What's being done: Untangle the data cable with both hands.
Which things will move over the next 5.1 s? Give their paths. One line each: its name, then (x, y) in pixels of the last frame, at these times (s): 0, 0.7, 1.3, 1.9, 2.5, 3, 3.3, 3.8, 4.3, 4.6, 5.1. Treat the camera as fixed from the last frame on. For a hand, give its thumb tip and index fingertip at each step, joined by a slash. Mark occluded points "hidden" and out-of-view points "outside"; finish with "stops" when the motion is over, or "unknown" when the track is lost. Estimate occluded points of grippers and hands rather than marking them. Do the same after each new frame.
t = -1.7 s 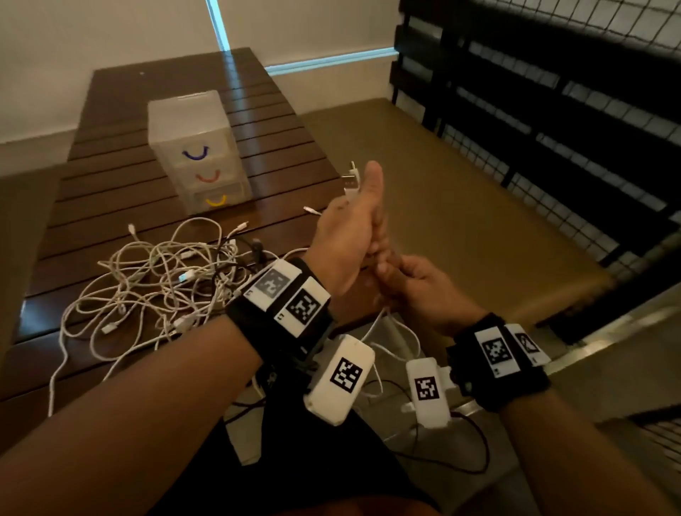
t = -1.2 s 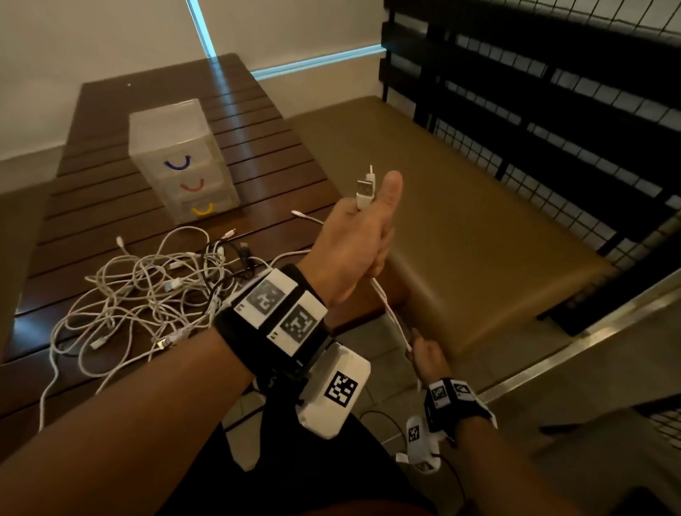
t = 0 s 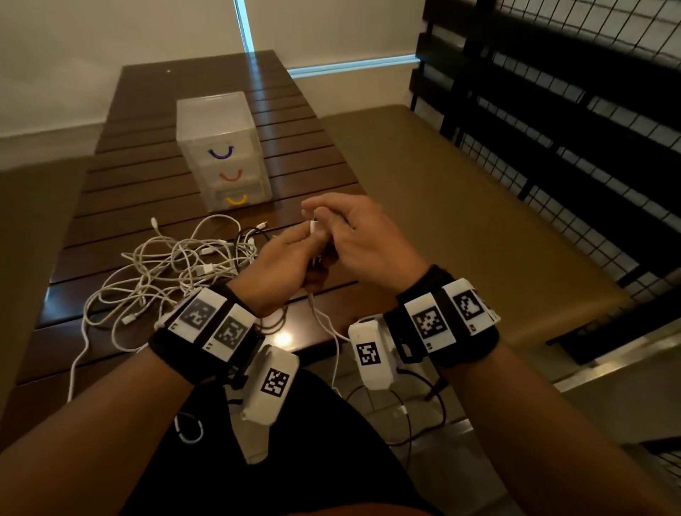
bunch of white USB cables: (314, 298) (208, 290) (134, 328) (126, 341) (166, 303) (166, 302) (154, 270) (107, 281) (180, 285) (167, 280) (207, 299)
tangled pile of data cables: (176, 271) (176, 271) (183, 279) (184, 281) (174, 288) (178, 304) (180, 303) (210, 280) (174, 282) (201, 289) (140, 284)
left hand: (326, 225)/(332, 245) (201, 227)/(192, 240) (50, 243)/(81, 279) (113, 271)/(123, 272) (167, 254)/(164, 227) (137, 228)/(165, 234) (103, 213)/(132, 233) (28, 194)/(68, 218) (185, 225)/(196, 235) (153, 204)/(164, 198) (225, 271)/(235, 292)
right hand: (319, 207)/(302, 204) (190, 195)/(183, 192) (234, 288)/(246, 304) (202, 233)/(200, 242) (181, 207)/(174, 219) (155, 252)/(159, 270) (182, 274)/(186, 289) (246, 236)/(251, 249) (176, 177)/(163, 154) (217, 265)/(214, 284) (210, 154)/(190, 156)

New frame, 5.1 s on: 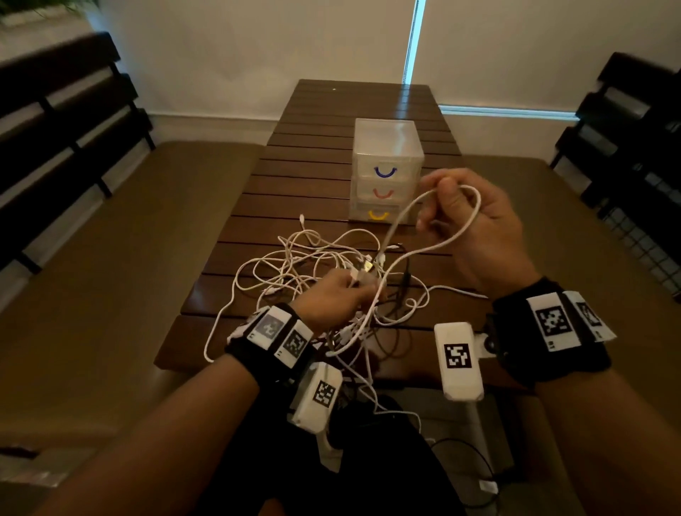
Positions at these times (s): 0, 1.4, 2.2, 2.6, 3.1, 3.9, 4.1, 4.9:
bunch of white USB cables: (370, 303) (374, 310) (459, 348) (503, 356) (564, 387) (493, 368) (500, 382) (414, 374)
tangled pile of data cables: (325, 271) (339, 287) stops
left hand: (381, 282)/(381, 303) (399, 265)/(395, 282) (542, 261)/(547, 291) (607, 287)/(615, 323) (654, 307)/(632, 360) (605, 290)/(567, 327) (592, 325)/(571, 346) (434, 323)/(439, 339)
right hand: (435, 180)/(420, 179) (392, 251)/(379, 256) (449, 452)/(434, 452) (520, 424)/(512, 430) (533, 408)/(527, 362) (491, 452)/(493, 419) (533, 376)/(514, 363) (414, 257)/(378, 277)

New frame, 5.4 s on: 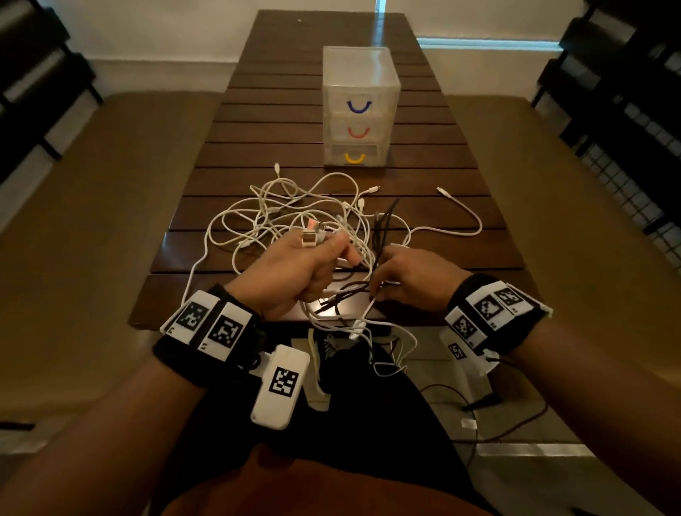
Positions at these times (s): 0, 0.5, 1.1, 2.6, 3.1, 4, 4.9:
bunch of white USB cables: (325, 314) (314, 280) (325, 268) (314, 250) (328, 251) (270, 206) (341, 233)
tangled pile of data cables: (309, 223) (329, 224) (281, 220) (327, 220) (325, 222) (323, 224) (345, 213)
left hand: (344, 232)/(357, 261) (285, 182)/(323, 208) (330, 203)/(326, 194) (315, 162)/(331, 165) (352, 174)/(360, 183) (283, 112)/(301, 117) (360, 171)/(368, 192)
right hand: (374, 296)/(367, 292) (371, 211)/(365, 213) (336, 210)/(333, 219) (348, 160)/(341, 159) (349, 152)/(333, 144) (375, 207)/(374, 192) (366, 151)/(360, 110)

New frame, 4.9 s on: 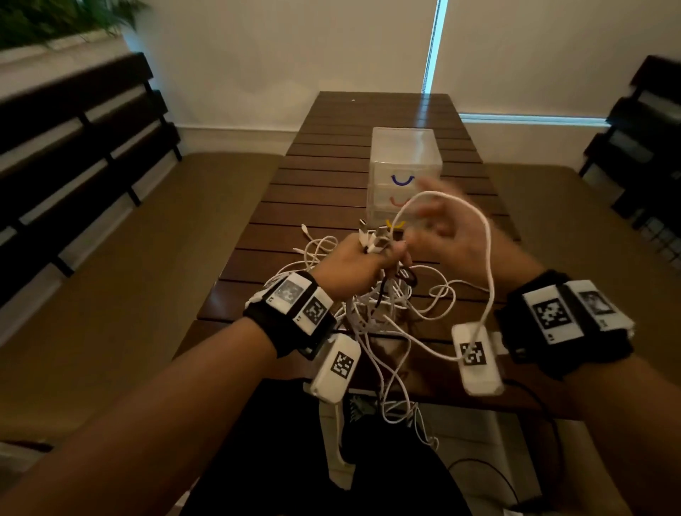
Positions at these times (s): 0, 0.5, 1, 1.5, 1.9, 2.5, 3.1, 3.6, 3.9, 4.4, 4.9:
bunch of white USB cables: (378, 303) (341, 287) (362, 308) (354, 307) (351, 298) (360, 314) (382, 319) (539, 375) (619, 396) (607, 449) (646, 472)
tangled pile of data cables: (383, 285) (373, 287) (368, 287) (369, 291) (373, 287) (382, 288) (358, 283) stops
left hand: (400, 245)/(407, 266) (364, 204)/(376, 224) (394, 261)/(397, 262) (373, 234)/(382, 252) (378, 221)/(388, 239) (384, 257)/(387, 271) (417, 275)/(407, 284) (617, 265)/(632, 315) outside outside outside
right hand: (407, 229)/(404, 193) (396, 272)/(399, 282) (382, 219)/(376, 230) (381, 267)/(375, 284) (381, 276)/(380, 250) (415, 189)/(400, 180) (439, 245)/(414, 267) (587, 458)/(571, 372) (575, 406)/(572, 415) (521, 468)/(527, 492) (596, 502)/(586, 452)

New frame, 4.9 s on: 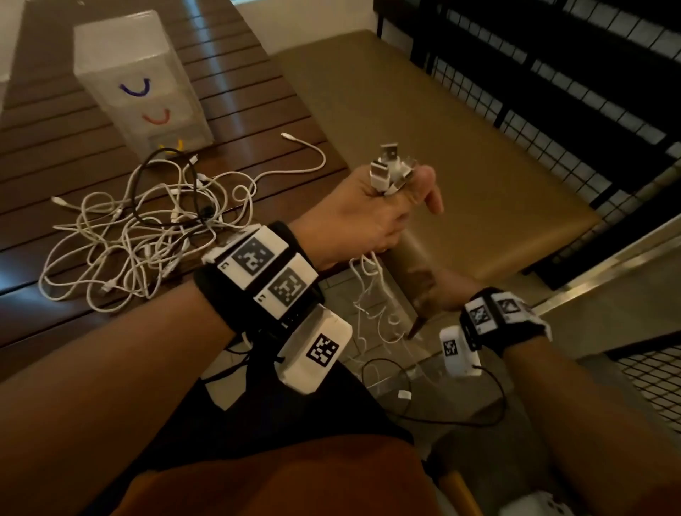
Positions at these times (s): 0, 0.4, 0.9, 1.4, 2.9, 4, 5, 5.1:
bunch of white USB cables: (370, 268) (330, 278) (226, 277) (150, 303) (128, 319) (69, 332) (133, 289) (135, 290)
tangled pile of data cables: (138, 229) (138, 229) (138, 229) (138, 229) (138, 229) (139, 224) (96, 232) (100, 232)
left hand: (426, 172)/(434, 212) (354, 223)/(370, 225) (234, 194)/(240, 207) (158, 229)/(167, 223) (107, 249)/(113, 240) (28, 239)/(50, 229) (126, 205)/(116, 182) (133, 206)/(122, 183)
right hand: (414, 303)/(404, 272) (313, 168)/(299, 178) (153, 166)/(196, 209) (28, 178)/(61, 230) (103, 237)/(113, 249) (198, 216)/(200, 223) (113, 184)/(100, 180) (122, 187)/(110, 182)

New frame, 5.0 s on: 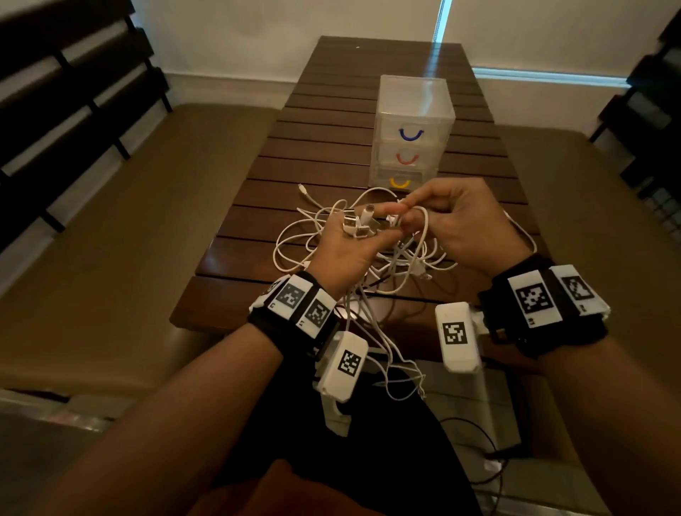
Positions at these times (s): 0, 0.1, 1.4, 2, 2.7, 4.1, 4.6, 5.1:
bunch of white USB cables: (364, 298) (363, 299) (363, 308) (328, 276) (352, 302) (336, 287) (326, 284) (300, 263)
tangled pile of data cables: (367, 243) (368, 244) (346, 234) (378, 241) (388, 232) (383, 250) (367, 249) (371, 234)
left hand: (396, 233)/(397, 211) (400, 235)/(401, 214) (387, 236)/(392, 245) (334, 196)/(348, 197) (386, 243)/(381, 255) (369, 213)/(382, 212) (356, 222)/(367, 223) (319, 175)/(336, 172)
right hand: (401, 214)/(399, 209) (403, 218)/(401, 212) (384, 250)/(382, 227) (430, 226)/(424, 217) (443, 135)/(429, 127) (366, 184)/(358, 204) (359, 224)/(368, 192) (421, 229)/(433, 235)

